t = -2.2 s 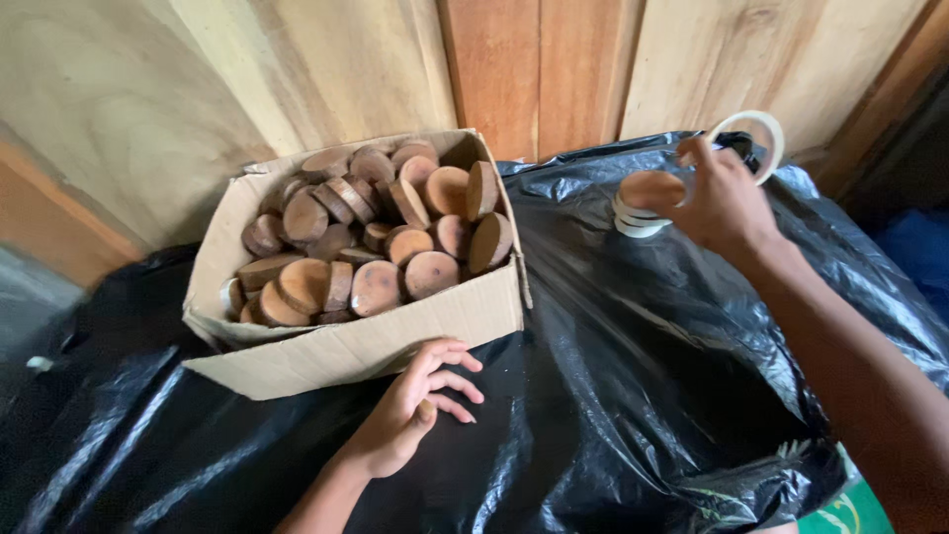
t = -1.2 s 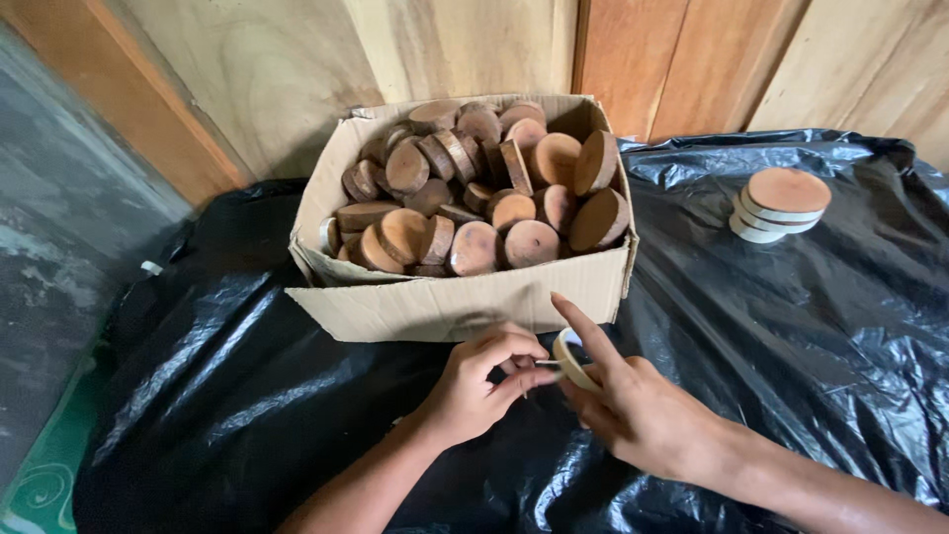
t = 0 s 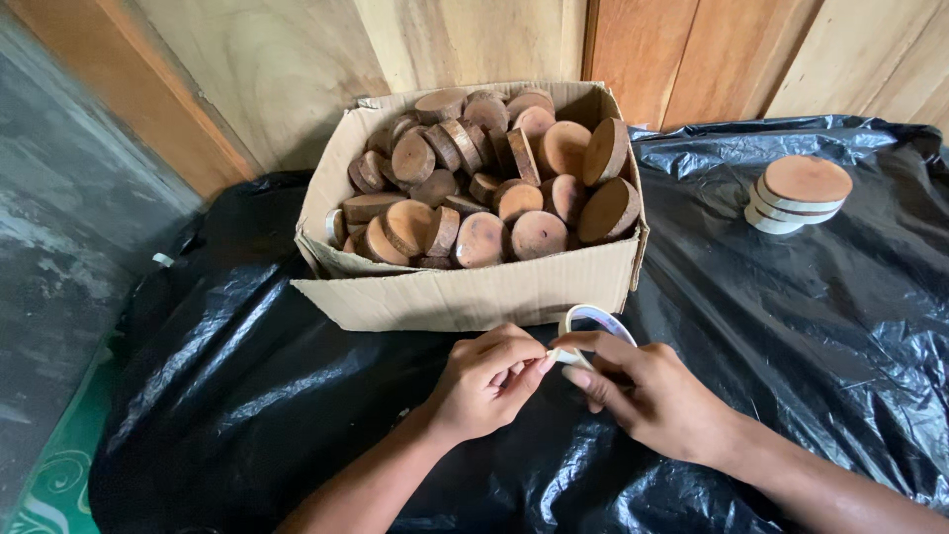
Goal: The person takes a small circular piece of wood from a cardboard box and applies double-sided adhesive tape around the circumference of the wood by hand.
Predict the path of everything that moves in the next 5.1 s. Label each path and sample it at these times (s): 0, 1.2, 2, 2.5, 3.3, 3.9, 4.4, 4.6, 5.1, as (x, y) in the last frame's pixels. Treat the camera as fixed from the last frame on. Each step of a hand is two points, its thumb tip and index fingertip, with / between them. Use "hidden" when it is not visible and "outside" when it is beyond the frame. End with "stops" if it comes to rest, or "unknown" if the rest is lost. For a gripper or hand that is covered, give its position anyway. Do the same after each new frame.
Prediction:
roll of white double-sided tape: (598, 338) (576, 359) (562, 372) (565, 370) (564, 375) (583, 383) (636, 391) (656, 375) (646, 335)
round orange-brown wood slice: (566, 150) (566, 150) (565, 157) (554, 135) (542, 278) (564, 335) (554, 343) (554, 353) (557, 337)
left hand: (547, 360)/(545, 361) (480, 241)/(478, 218) (564, 181)/(577, 123) (536, 139)/(550, 99) (532, 292)/(524, 274) (550, 350)/(545, 326) (553, 365)/(534, 332) (549, 375)/(564, 330) (548, 351)/(549, 330)
right hand: (573, 381)/(556, 345) (554, 405)/(539, 391) (541, 415)/(527, 401) (543, 425)/(532, 407) (541, 427)/(528, 416) (557, 433)/(550, 420) (603, 420)/(586, 414) (627, 384)/(618, 386) (607, 335)/(601, 336)

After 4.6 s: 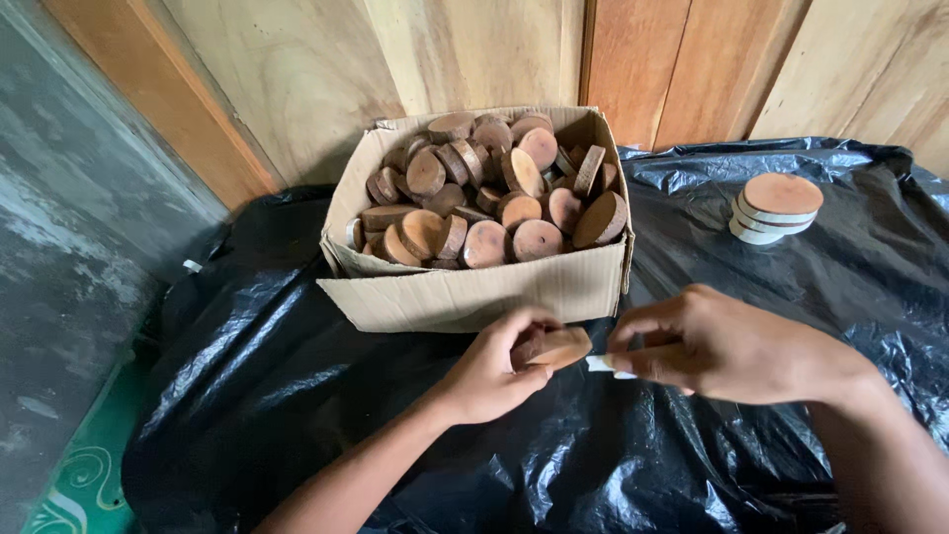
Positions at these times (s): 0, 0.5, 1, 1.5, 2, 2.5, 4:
roll of white double-sided tape: (641, 365) (633, 331) (612, 338) (614, 330) (613, 335) (612, 336) (609, 342)
round orange-brown wood slice: (552, 349) (554, 333) (539, 335) (534, 327) (537, 338) stops
left hand: (547, 369)/(561, 328) (547, 348)/(547, 328) (556, 355)/(569, 327) (552, 346)/(567, 322) (563, 355)/(571, 332) (563, 357)/(571, 333) (566, 364)/(572, 334)
right hand: (614, 372)/(608, 376) (599, 331)/(594, 333) (587, 335)/(592, 355) (597, 325)/(602, 343) (581, 342)/(580, 338) (579, 345)/(576, 339) (573, 351)/(573, 342)

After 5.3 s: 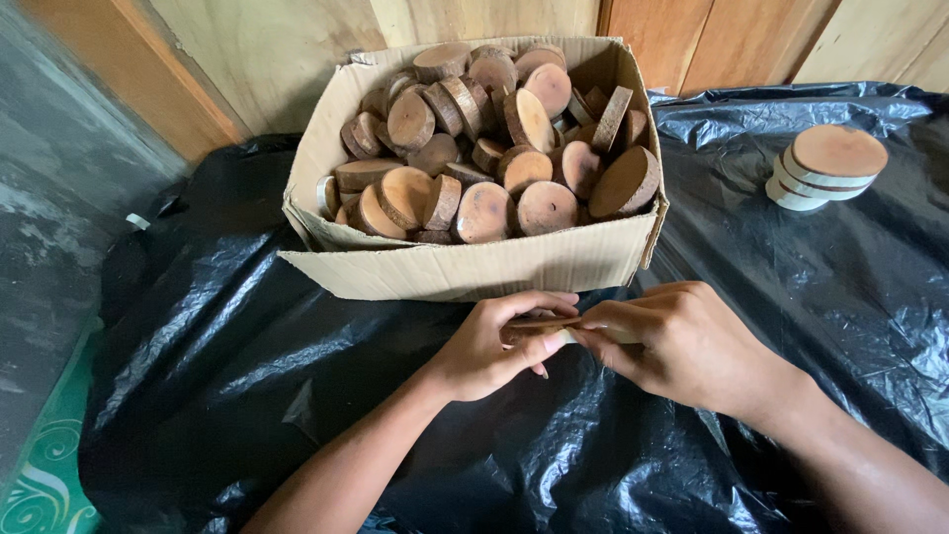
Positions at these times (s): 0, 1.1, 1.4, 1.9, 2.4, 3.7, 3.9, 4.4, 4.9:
left hand: (560, 342)/(581, 309) (559, 347)/(580, 311) (560, 350)/(579, 314) (574, 367)/(582, 319) (565, 356)/(577, 316) (554, 334)/(569, 317) (554, 330)/(566, 317) (550, 332)/(563, 310) (547, 337)/(556, 315)
right hand: (581, 345)/(578, 334) (581, 344)/(581, 338) (580, 345)/(577, 333) (579, 354)/(579, 341) (583, 343)/(587, 339) (585, 341)/(569, 294) (589, 336)/(573, 306) stops

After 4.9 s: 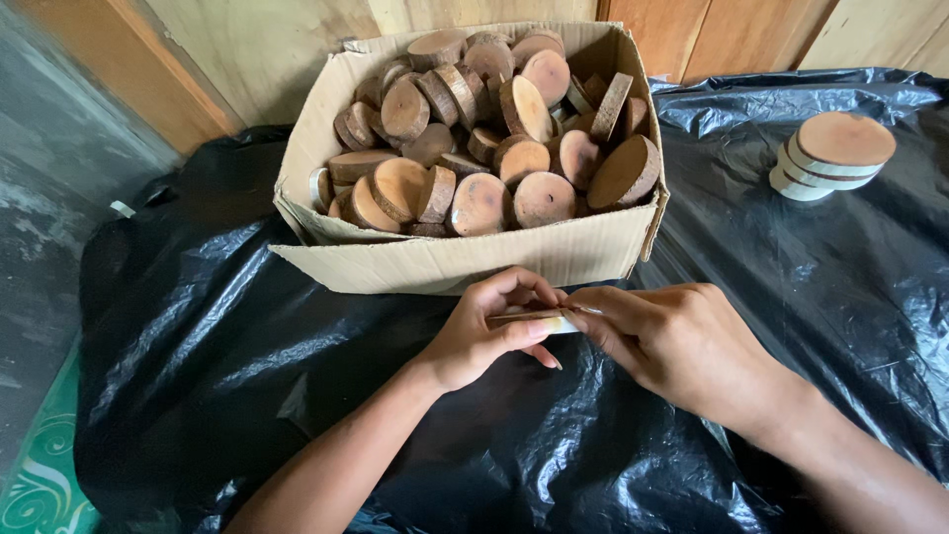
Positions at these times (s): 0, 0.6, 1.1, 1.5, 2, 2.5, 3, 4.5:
round orange-brown wood slice: (528, 320) (528, 325) (545, 309) (543, 310) (543, 315) stops
left hand: (545, 331)/(554, 309) (544, 339)/(564, 313) (577, 356)/(557, 288) (545, 314)/(573, 301) (539, 308)/(556, 289) (540, 314)/(557, 289) (540, 312)/(557, 294) (538, 307)/(557, 291)
right hand: (582, 331)/(566, 303) (576, 351)/(571, 310) (586, 336)/(583, 295) (582, 332)/(582, 299) (600, 321)/(576, 298) (604, 338)/(566, 305) stops

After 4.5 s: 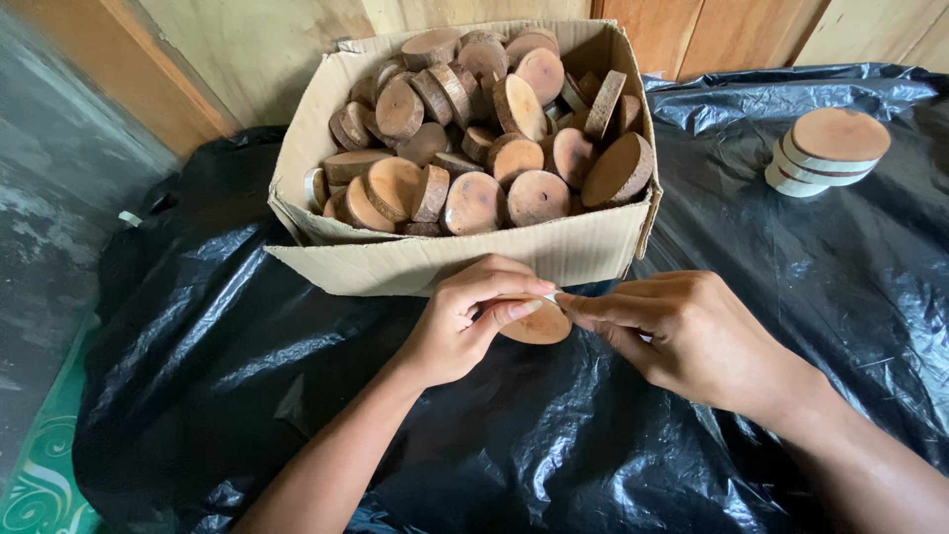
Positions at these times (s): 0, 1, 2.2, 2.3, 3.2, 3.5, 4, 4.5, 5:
left hand: (531, 304)/(550, 288) (531, 303)/(547, 289) (542, 321)/(565, 310) (540, 323)/(564, 307) (541, 320)/(554, 305) (534, 311)/(547, 294) (536, 309)/(555, 286) (535, 311)/(551, 301) (534, 307)/(553, 295)
right hand: (591, 332)/(560, 306) (584, 339)/(558, 306) (581, 341)/(573, 309) (582, 339)/(572, 306) (591, 312)/(564, 301) (583, 332)/(557, 315) (583, 339)/(562, 323) (580, 337)/(562, 326) (584, 337)/(564, 318)

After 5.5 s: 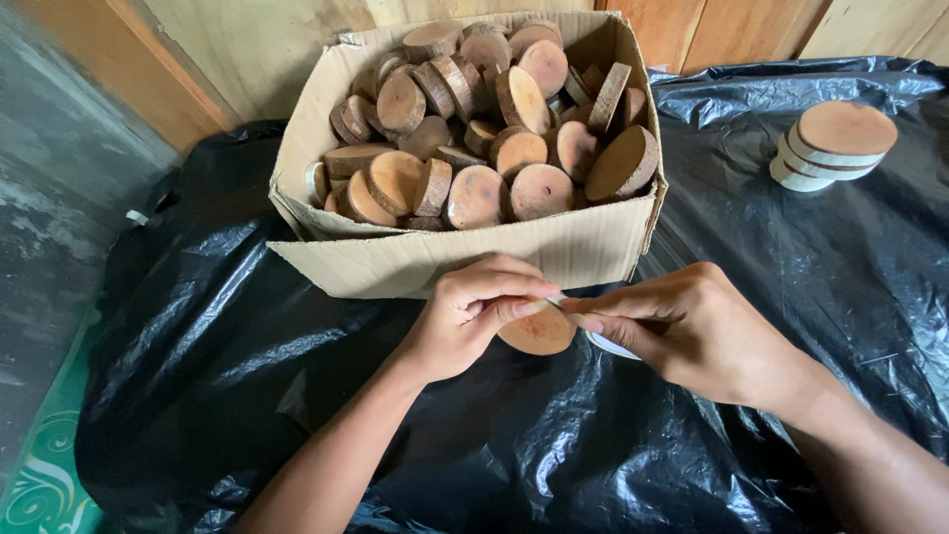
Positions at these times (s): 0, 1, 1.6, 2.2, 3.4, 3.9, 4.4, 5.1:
left hand: (538, 305)/(554, 291) (532, 298)/(545, 283) (550, 313)/(554, 299) (534, 300)/(545, 290) (536, 303)/(555, 295) (531, 296)/(545, 290) (540, 301)/(551, 294) (537, 315)/(571, 313)
right hand: (590, 335)/(567, 313) (575, 338)/(551, 298) (575, 334)/(567, 289) (590, 316)/(581, 286) (585, 330)/(568, 308) (578, 329)/(559, 306) (571, 334)/(584, 294) (574, 343)/(566, 279)

